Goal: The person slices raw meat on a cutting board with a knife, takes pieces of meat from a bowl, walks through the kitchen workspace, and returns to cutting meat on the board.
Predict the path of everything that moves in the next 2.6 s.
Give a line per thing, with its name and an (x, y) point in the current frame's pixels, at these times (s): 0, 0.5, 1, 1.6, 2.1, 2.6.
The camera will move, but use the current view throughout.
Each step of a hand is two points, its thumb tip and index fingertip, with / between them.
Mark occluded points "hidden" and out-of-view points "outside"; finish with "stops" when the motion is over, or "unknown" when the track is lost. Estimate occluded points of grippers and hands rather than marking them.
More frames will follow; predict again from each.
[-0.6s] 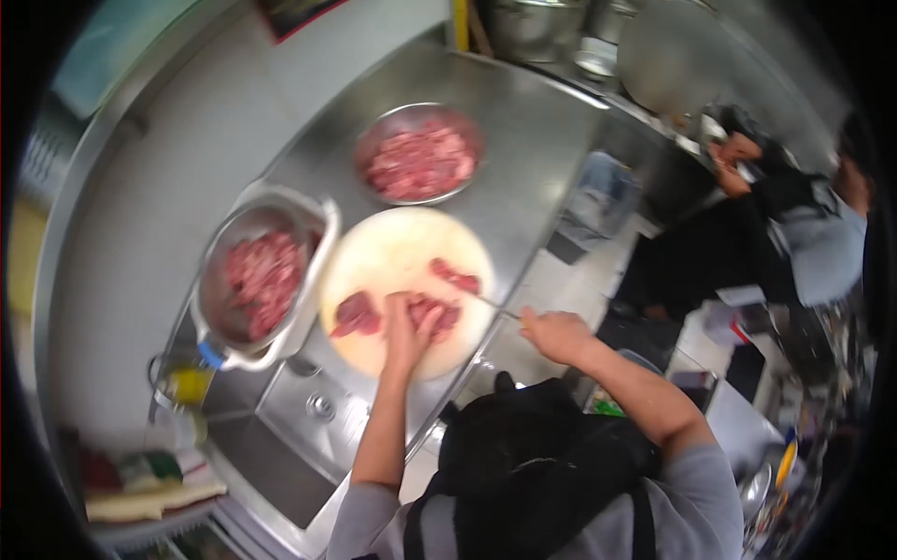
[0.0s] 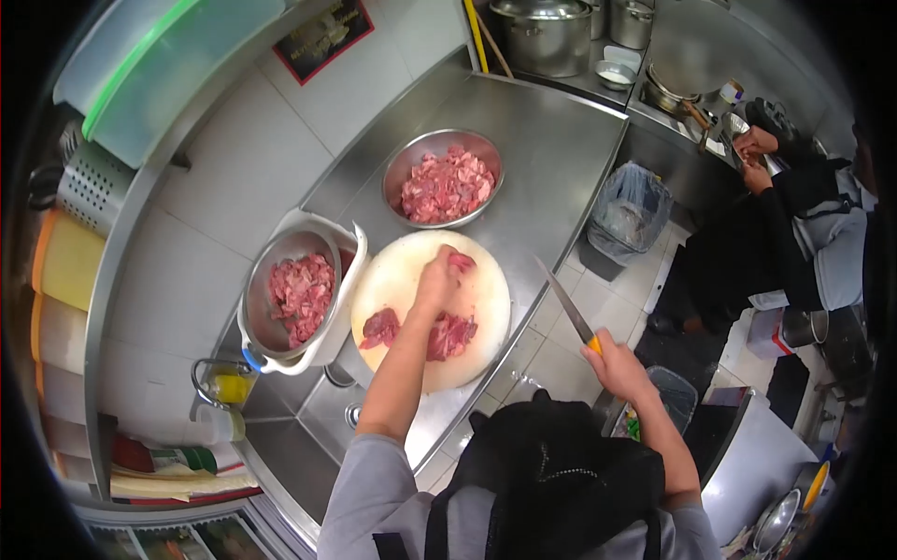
yellow-handled knife: (573, 312) (601, 346) (573, 322) (556, 335) (502, 313) (519, 302)
large chunk of raw meat: (450, 336) (450, 336) (454, 333) (455, 309) (454, 310) (451, 296)
left hand: (459, 263)/(462, 255) (432, 155)/(413, 142) (458, 342)/(449, 306) (460, 314)/(435, 294) (461, 319)/(454, 308) (444, 296)/(445, 288)
right hand: (585, 351)/(599, 343) (610, 378)/(620, 370) (588, 353)/(596, 343) (571, 365)/(582, 354) (525, 343)/(539, 331) (535, 337)/(549, 326)

